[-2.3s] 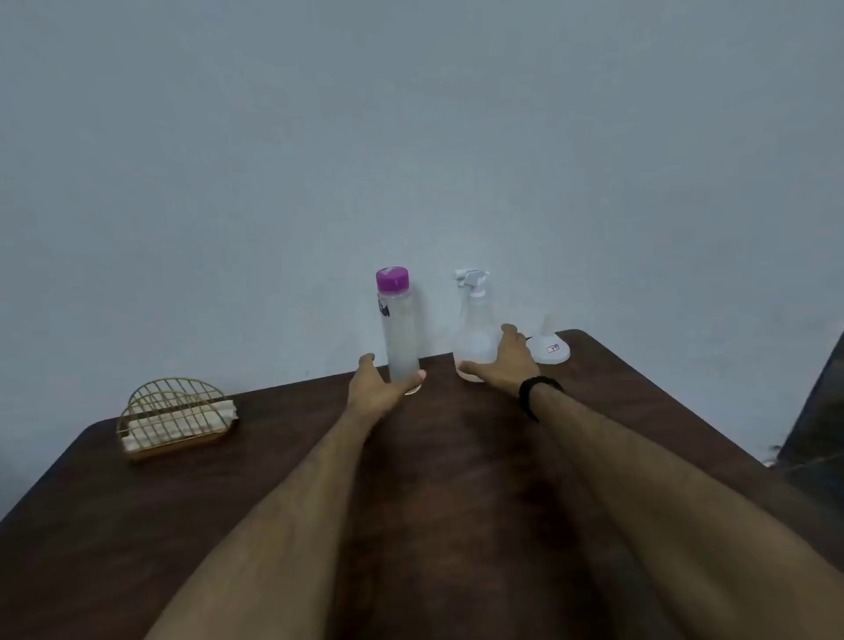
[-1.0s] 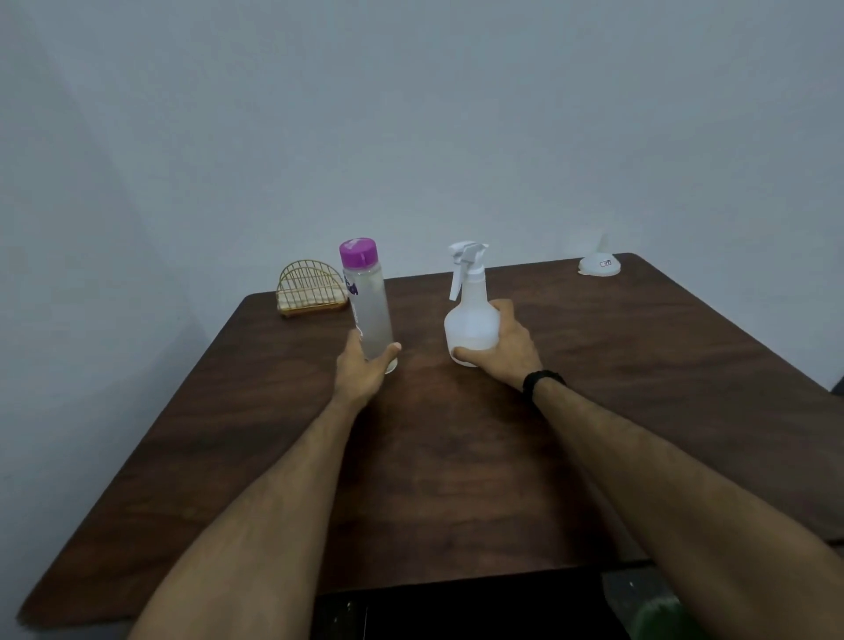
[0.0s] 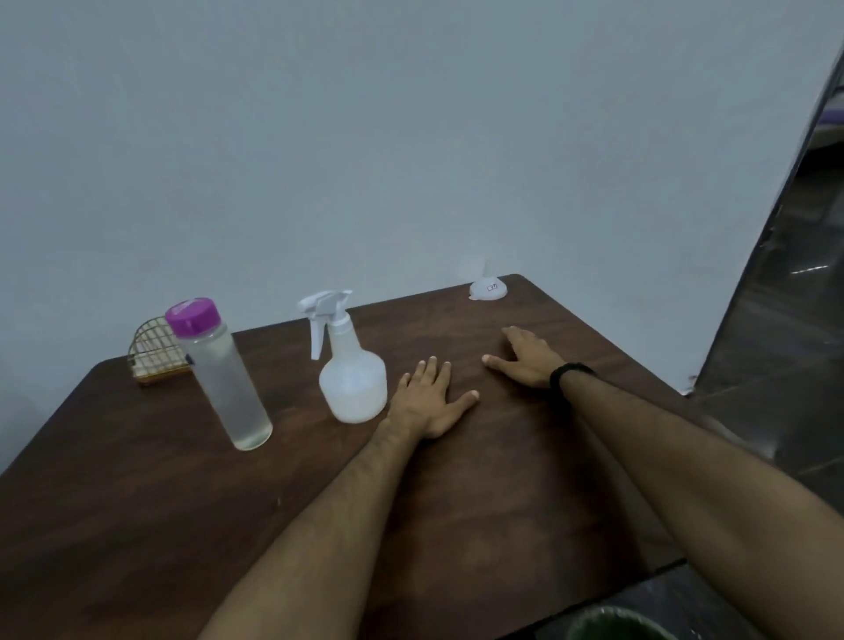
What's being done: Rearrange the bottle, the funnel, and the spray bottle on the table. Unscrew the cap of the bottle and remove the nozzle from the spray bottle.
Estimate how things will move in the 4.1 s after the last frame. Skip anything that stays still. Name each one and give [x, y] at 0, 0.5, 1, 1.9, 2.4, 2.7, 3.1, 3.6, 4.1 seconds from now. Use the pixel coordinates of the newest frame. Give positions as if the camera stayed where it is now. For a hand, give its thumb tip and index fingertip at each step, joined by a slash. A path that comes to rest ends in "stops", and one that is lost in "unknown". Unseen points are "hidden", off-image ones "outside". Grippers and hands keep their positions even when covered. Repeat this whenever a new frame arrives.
white plastic funnel: [487, 286] [486, 285] [476, 322] [460, 385] [467, 382] stops
left hand: [473, 389]/[443, 359] [467, 360]/[438, 337] [465, 368]/[437, 348] [351, 468]/[349, 441] [184, 309]/[135, 285] [205, 319]/[194, 293] [234, 325]/[171, 327] [197, 347]/[191, 291] [218, 338]/[204, 271]
right hand: [482, 356]/[506, 329] [470, 283]/[503, 269] [465, 329]/[479, 311] [433, 397]/[445, 388] [198, 419]/[249, 358] [175, 384]/[216, 354] [185, 404]/[225, 366] stops

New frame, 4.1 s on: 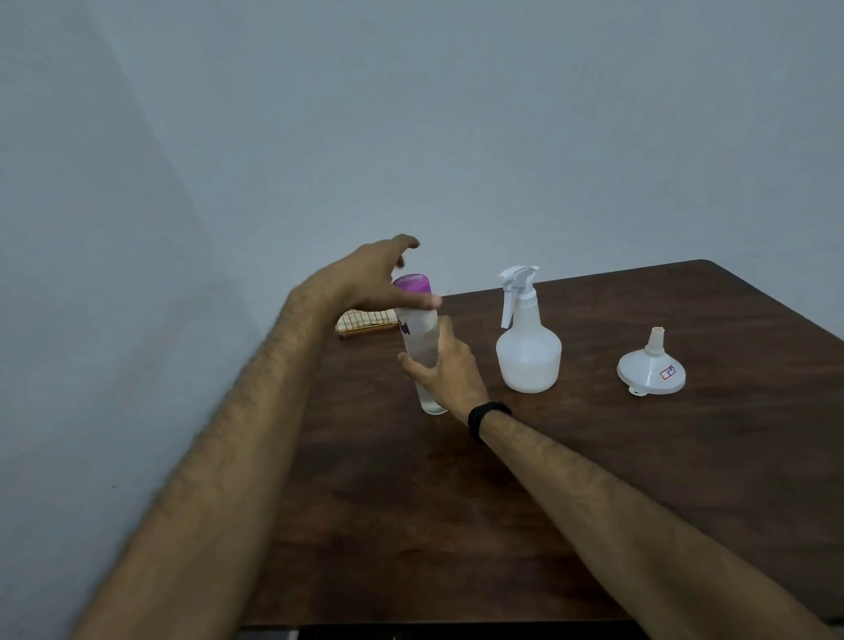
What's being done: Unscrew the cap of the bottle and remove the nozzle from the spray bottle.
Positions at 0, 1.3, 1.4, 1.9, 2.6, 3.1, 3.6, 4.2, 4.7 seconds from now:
purple bottle cap: [413, 286] [356, 395] [360, 425] [359, 431] [358, 438] stops
white spray bottle body: [529, 354] [529, 354] [529, 354] [529, 354] [521, 365] [540, 371] stops
white trigger nozzle with tube: [520, 278] [520, 278] [520, 278] [520, 278] [518, 286] [547, 295] [548, 286] [549, 285] [543, 247]
left hand: [436, 300]/[421, 245] [375, 406]/[357, 383] [377, 439]/[359, 414] [424, 413]/[399, 383] [506, 333]/[483, 288] [551, 307]/[554, 305] [534, 318]/[512, 291] [548, 312]/[531, 302] [550, 270]/[531, 270]
right hand: [398, 354]/[426, 324] [398, 358]/[427, 332] [399, 357]/[428, 332] [441, 372]/[461, 350] [502, 349]/[517, 328] [527, 353]/[534, 327] [522, 351]/[531, 325] [522, 351]/[532, 326] [519, 353]/[532, 332]

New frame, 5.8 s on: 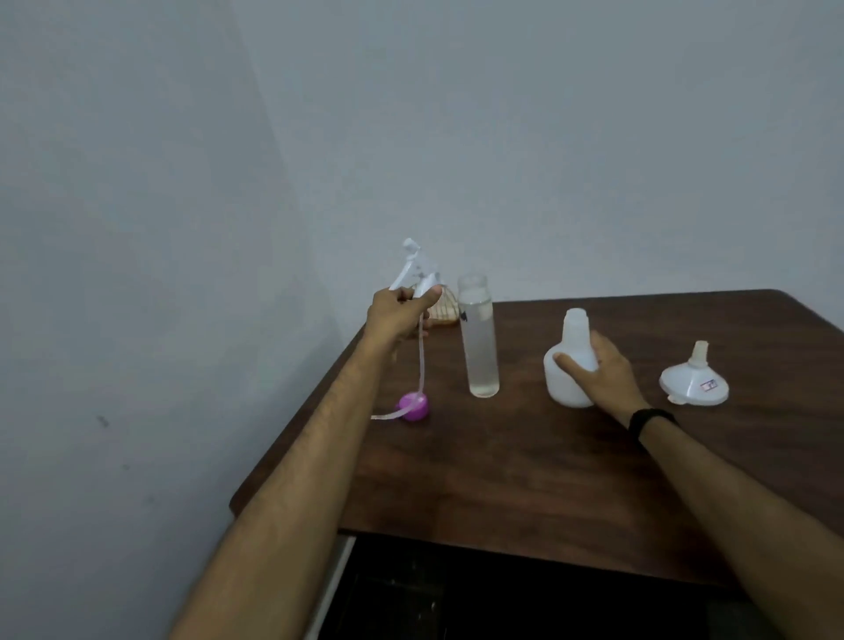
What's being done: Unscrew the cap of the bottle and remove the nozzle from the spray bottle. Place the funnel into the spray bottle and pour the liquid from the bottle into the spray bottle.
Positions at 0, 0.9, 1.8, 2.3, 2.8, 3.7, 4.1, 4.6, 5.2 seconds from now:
tall clear bottle: [479, 337] [479, 337] [479, 337] [479, 337] [479, 337] [479, 337] [479, 337] [479, 337] [478, 319]
white spray bottle body: [572, 369] [563, 370] [571, 363] [573, 363] [587, 372] [586, 378] [581, 382] [518, 395] [485, 399]
white trigger nozzle with tube: [413, 269] [390, 388] stops
white plastic funnel: [694, 381] [694, 381] [694, 381] [664, 352] [653, 285] [598, 274] [580, 296] [499, 316] [458, 321]
left hand: [438, 290]/[424, 303] [391, 373]/[360, 387] [591, 360]/[545, 333] [595, 358]/[563, 336] [606, 366]/[579, 341] [610, 371]/[578, 344] [602, 372]/[572, 352] [526, 368]/[512, 351] [481, 335]/[453, 326]
right hand: [556, 358]/[571, 343] [546, 357]/[566, 339] [668, 346]/[687, 325] [677, 360]/[691, 354] [626, 302]/[636, 286] [579, 305]/[592, 282] [566, 326]/[575, 301] [533, 332]/[539, 304] [465, 355]/[478, 321]

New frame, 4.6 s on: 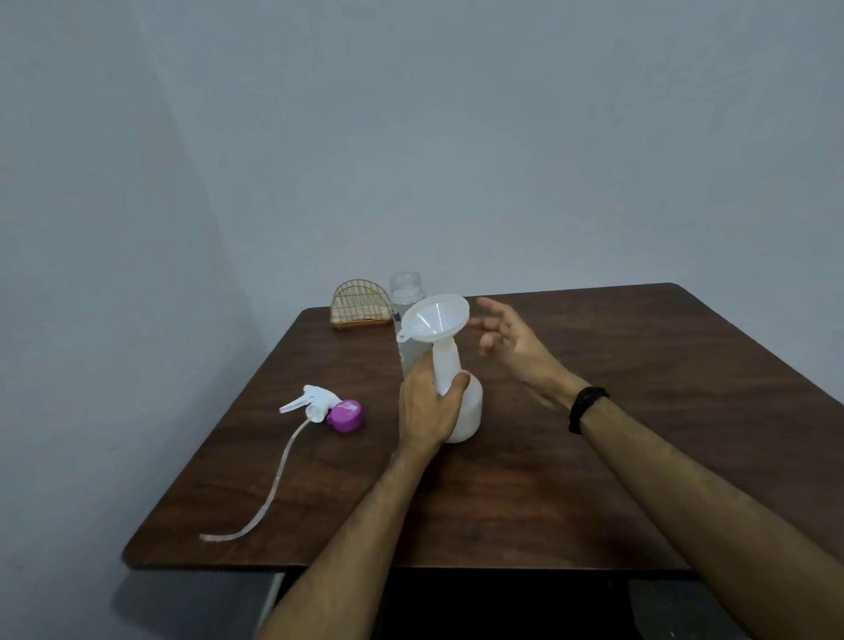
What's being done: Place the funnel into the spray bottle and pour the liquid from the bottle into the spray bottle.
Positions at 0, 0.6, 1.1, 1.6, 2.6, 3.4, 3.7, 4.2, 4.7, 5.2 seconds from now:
tall clear bottle: [409, 323] [413, 321] [475, 334] [564, 316] [538, 296] [545, 285] [545, 284] [548, 281] [549, 278] [551, 274]
white spray bottle body: [456, 400] [424, 407] [435, 399] [482, 387] stops
white plastic funnel: [435, 319] [390, 326] [403, 321] [463, 307] stops
left hand: [464, 371]/[449, 354] [417, 340]/[387, 330] [425, 338]/[410, 330] [479, 327]/[465, 321] [502, 319]/[457, 288] [504, 317]/[462, 290] [504, 317]/[462, 289] [505, 317]/[467, 290] stops
right hand: [470, 336]/[475, 306] [402, 361]/[413, 324] [456, 349]/[471, 322] [542, 332]/[556, 304] [532, 326]/[545, 291] [546, 311]/[545, 265] [547, 308]/[545, 264] [551, 305]/[548, 262] [554, 302]/[548, 257] [560, 296]/[549, 253]

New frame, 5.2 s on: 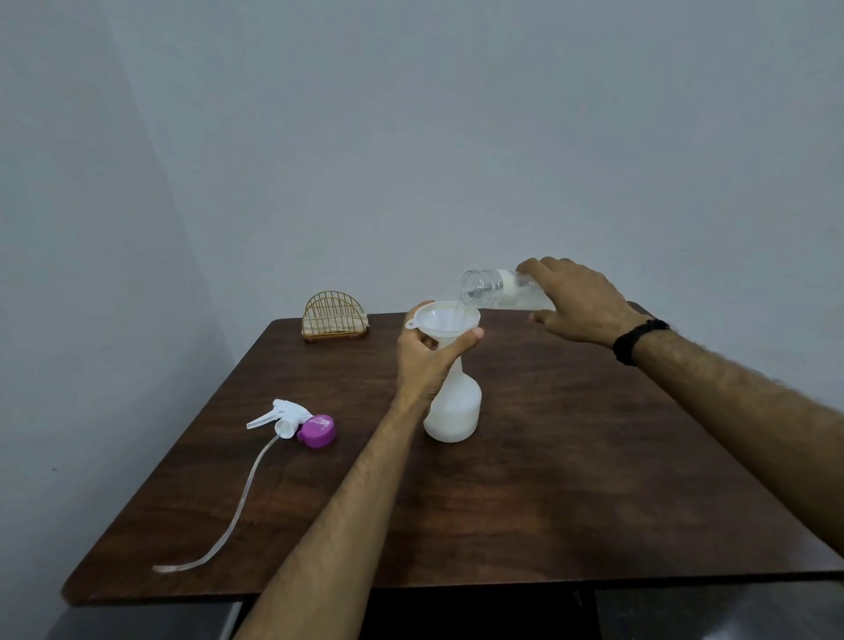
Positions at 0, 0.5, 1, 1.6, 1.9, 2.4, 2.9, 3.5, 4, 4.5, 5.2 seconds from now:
tall clear bottle: [524, 290] [526, 287] [527, 283] [526, 279] [524, 277] [526, 274] [525, 272] [526, 270] [526, 268] stops
right hand: [532, 312]/[521, 270] [537, 308]/[524, 268] [541, 302]/[526, 263] [543, 296]/[524, 258] [541, 295]/[522, 256] [542, 293]/[525, 254] [540, 291]/[522, 249] [542, 286]/[522, 247] [544, 285]/[524, 246] [546, 285]/[524, 247] [551, 275]/[523, 241]

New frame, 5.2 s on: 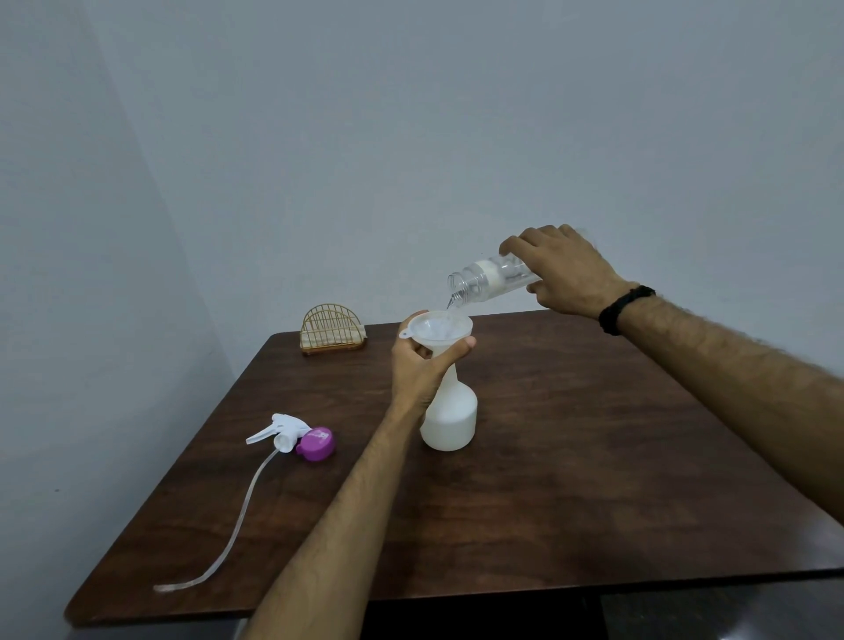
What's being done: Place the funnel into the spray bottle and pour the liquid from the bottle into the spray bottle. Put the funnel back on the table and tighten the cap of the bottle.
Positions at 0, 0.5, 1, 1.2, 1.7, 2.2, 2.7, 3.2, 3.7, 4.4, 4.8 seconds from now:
tall clear bottle: [514, 271] [512, 265] [510, 265] [510, 265] [509, 276] [509, 320] [522, 367] [526, 369] [529, 374] [536, 383] [536, 387]
purple bottle cap: [315, 443] [315, 443] [315, 443] [315, 443] [315, 443] [315, 443] [315, 443] [328, 442] [351, 404] [553, 311] [558, 319]
left hand: [471, 340]/[435, 312] [470, 341]/[432, 314] [469, 341]/[431, 315] [469, 342]/[431, 315] [469, 342]/[434, 316] [472, 340]/[431, 316] [471, 366]/[425, 328] [338, 453]/[323, 426] [361, 404]/[347, 382] [555, 320]/[539, 292] [537, 327]/[547, 312]
right hand: [540, 282]/[511, 250] [537, 277]/[507, 246] [538, 279]/[506, 247] [539, 278]/[504, 249] [538, 287]/[502, 257] [506, 354]/[508, 314] [505, 400]/[512, 360] [502, 397]/[517, 362] [505, 402]/[521, 368] [514, 408]/[535, 368] [515, 409]/[533, 370]

